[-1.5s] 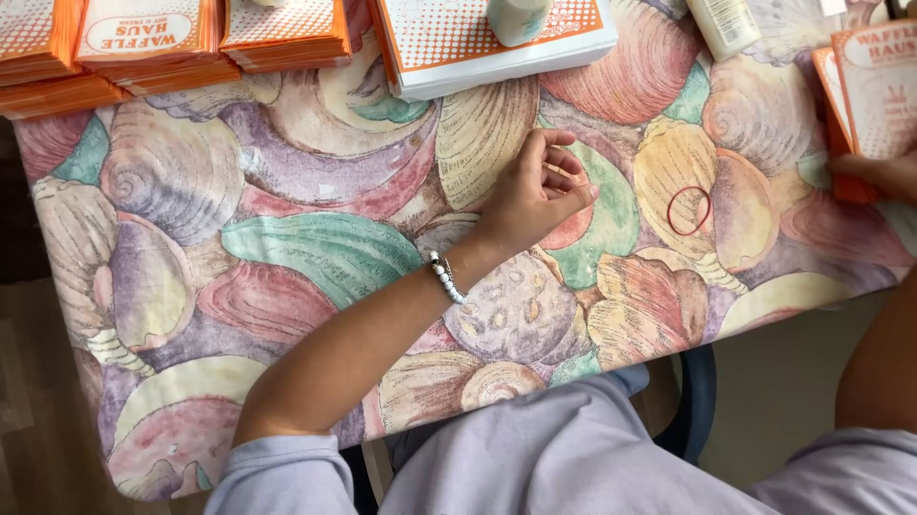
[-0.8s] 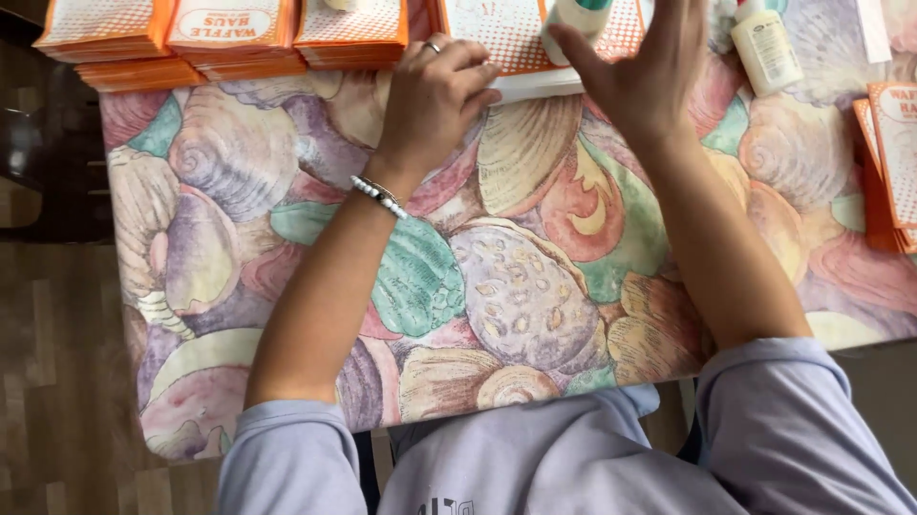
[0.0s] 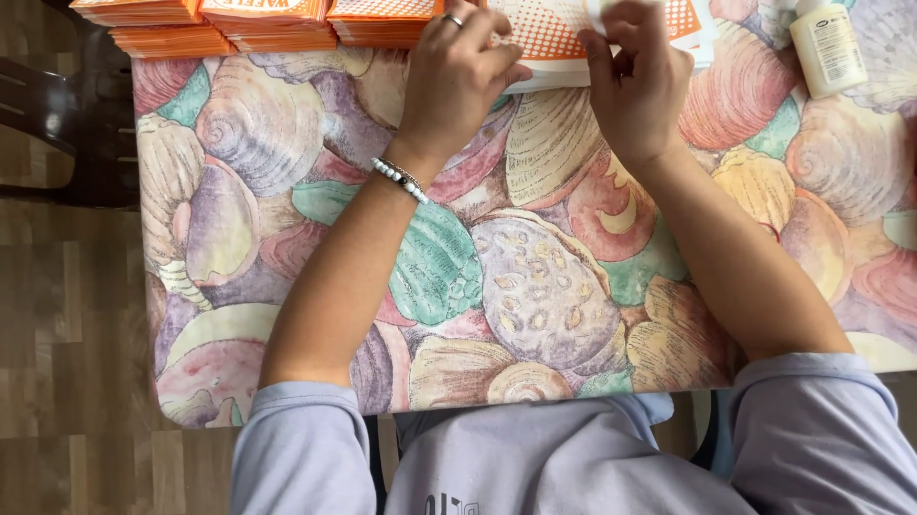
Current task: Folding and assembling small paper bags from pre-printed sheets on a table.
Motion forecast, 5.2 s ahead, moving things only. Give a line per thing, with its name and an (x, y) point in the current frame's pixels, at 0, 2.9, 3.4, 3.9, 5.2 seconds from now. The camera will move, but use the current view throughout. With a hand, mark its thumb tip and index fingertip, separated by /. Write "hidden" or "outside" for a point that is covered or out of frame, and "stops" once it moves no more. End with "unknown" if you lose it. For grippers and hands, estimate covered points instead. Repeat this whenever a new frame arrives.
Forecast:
printed Waffle Haus paper sheet: (562, 20) (563, 32) hidden hidden (585, 115)
small glue bottle with green label: (616, 14) hidden (659, 37) hidden (617, 41)
left hand: (538, 65)/(516, 43) (533, 17)/(524, 3) unknown

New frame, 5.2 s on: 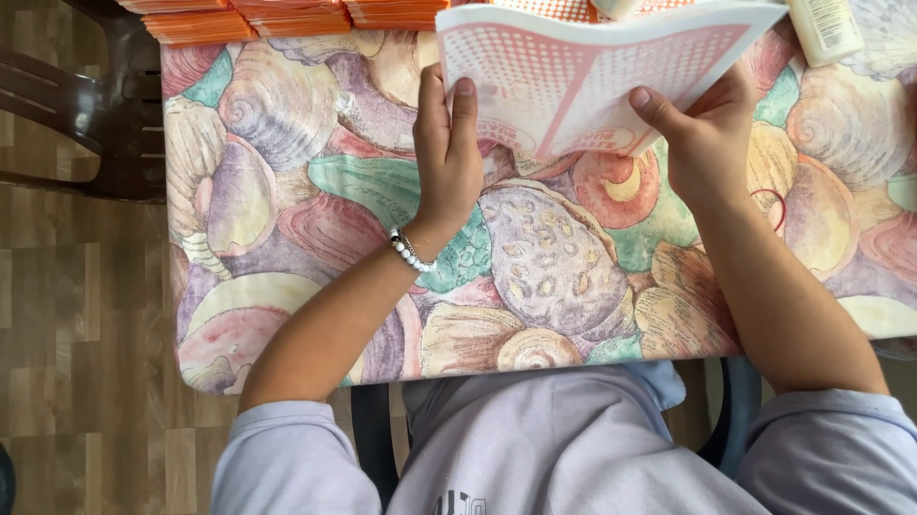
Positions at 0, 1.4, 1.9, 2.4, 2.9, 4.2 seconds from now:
printed Waffle Haus paper sheet: (587, 74) (574, 74) (563, 75) (591, 152) (618, 208) (575, 222)
left hand: (463, 86)/(474, 85) (462, 88)/(461, 119) (464, 93)/(475, 90) (481, 169)/(467, 202) (512, 93)/(509, 87) (496, 145)/(505, 144)
right hand: (634, 93)/(666, 65) (644, 83)/(679, 37) unknown

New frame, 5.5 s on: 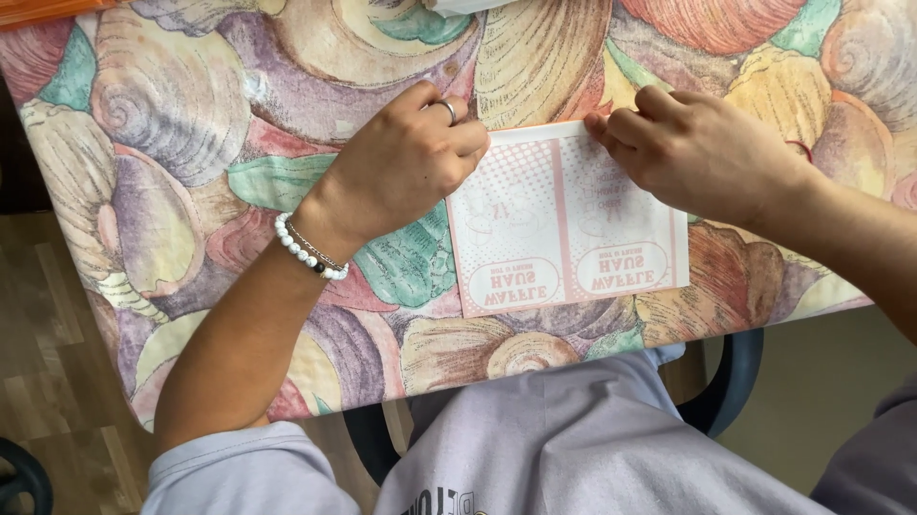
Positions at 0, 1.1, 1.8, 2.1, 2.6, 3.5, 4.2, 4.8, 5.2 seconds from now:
left hand: (461, 116)/(439, 170) (454, 112)/(447, 154) (451, 130)/(442, 148) (478, 169)/(502, 132) (495, 184)/(513, 124) (499, 179)/(544, 117) (531, 173)/(561, 112) (535, 169)/(579, 111) (545, 166)/(588, 102)
right hand: (632, 143)/(595, 118) (630, 135)/(533, 123) (619, 123)/(512, 115) (617, 126)/(515, 116) (638, 134)/(587, 109) (625, 130)/(613, 114) (671, 120)/(641, 109) (663, 120)/(632, 110) (634, 114)/(674, 131)

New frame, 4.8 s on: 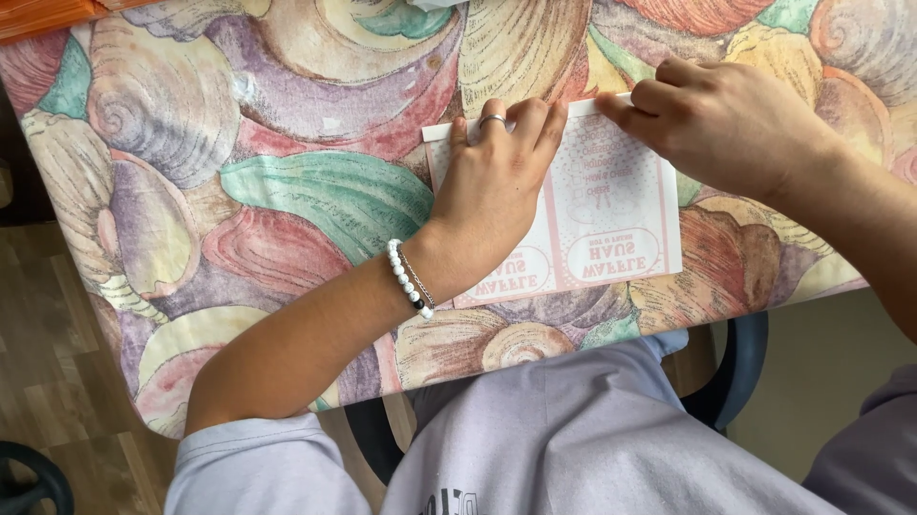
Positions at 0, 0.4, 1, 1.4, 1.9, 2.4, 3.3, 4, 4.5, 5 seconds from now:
printed Waffle Haus paper sheet: (553, 197) (553, 196) (555, 197) (554, 197) (552, 206) (555, 201) (565, 206) (652, 118) (626, 161) (565, 226)
left hand: (517, 163)/(557, 103) (527, 159)/(565, 93) (529, 157)/(562, 91) (459, 149)/(508, 108) (480, 160)/(508, 117) (483, 156)/(516, 114) (557, 154)/(552, 131) (557, 137)/(553, 129) (553, 150)/(543, 147) (425, 190)/(425, 155)
right hand: (643, 109)/(612, 100) (614, 104)/(654, 119) (679, 98)/(629, 67) (693, 113)/(664, 91) (613, 131)/(594, 116) (565, 133)/(547, 127) (697, 68)/(712, 4) outside (522, 18)/outside (459, 90)/(465, 89)

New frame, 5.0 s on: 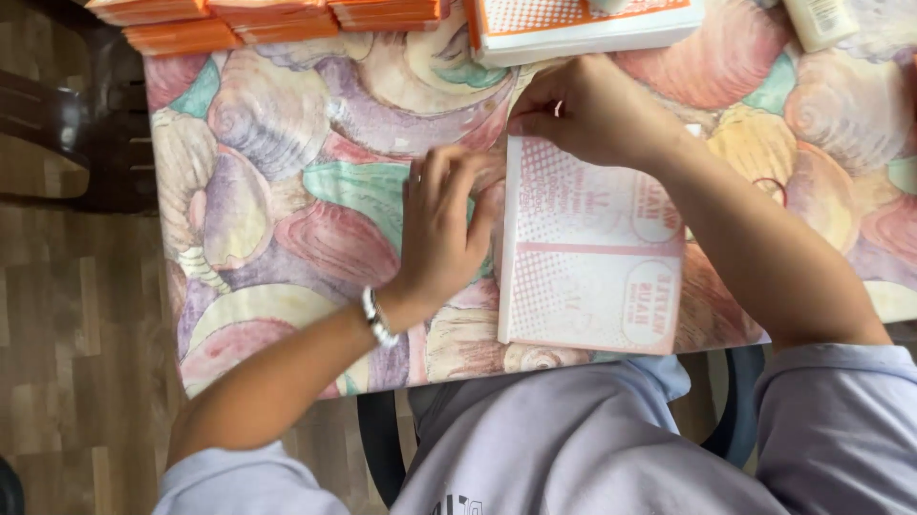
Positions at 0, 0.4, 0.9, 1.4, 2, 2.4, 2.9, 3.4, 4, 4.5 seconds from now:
printed Waffle Haus paper sheet: (593, 243) (575, 240) stops
left hand: (492, 190)/(492, 167) (501, 195)/(498, 160) (501, 194)/(495, 153) (499, 193)/(495, 151) stops
right hand: (517, 128)/(521, 128) (495, 143)/(503, 143) (500, 143)/(504, 143) (507, 151)/(502, 156) (548, 166)/(534, 160) (547, 171)/(540, 164) (542, 168)/(528, 156) (585, 158)/(567, 158) (587, 172)/(559, 159) (580, 170)/(529, 150)

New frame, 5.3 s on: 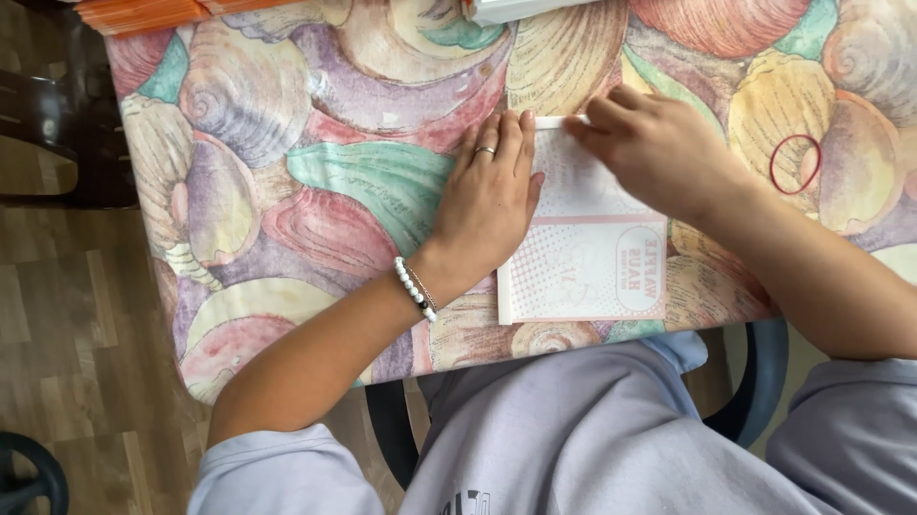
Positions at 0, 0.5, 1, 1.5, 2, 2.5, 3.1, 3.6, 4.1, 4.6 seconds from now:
left hand: (537, 171)/(530, 111) (546, 174)/(532, 113) (544, 175)/(531, 112) (543, 176)/(529, 115) (543, 178)/(539, 112) (544, 179)/(547, 113) (546, 180)/(556, 110) (548, 182)/(560, 112) (553, 182)/(567, 110) (555, 181)/(569, 113)
right hand: (594, 140)/(570, 126) (657, 119)/(636, 107) (648, 136)/(650, 139) (652, 135)/(647, 138) (662, 135)/(621, 115) (647, 141)/(615, 119) (656, 134)/(606, 112) (651, 138)/(613, 117) (656, 126)/(605, 115) (737, 111)/(710, 104)

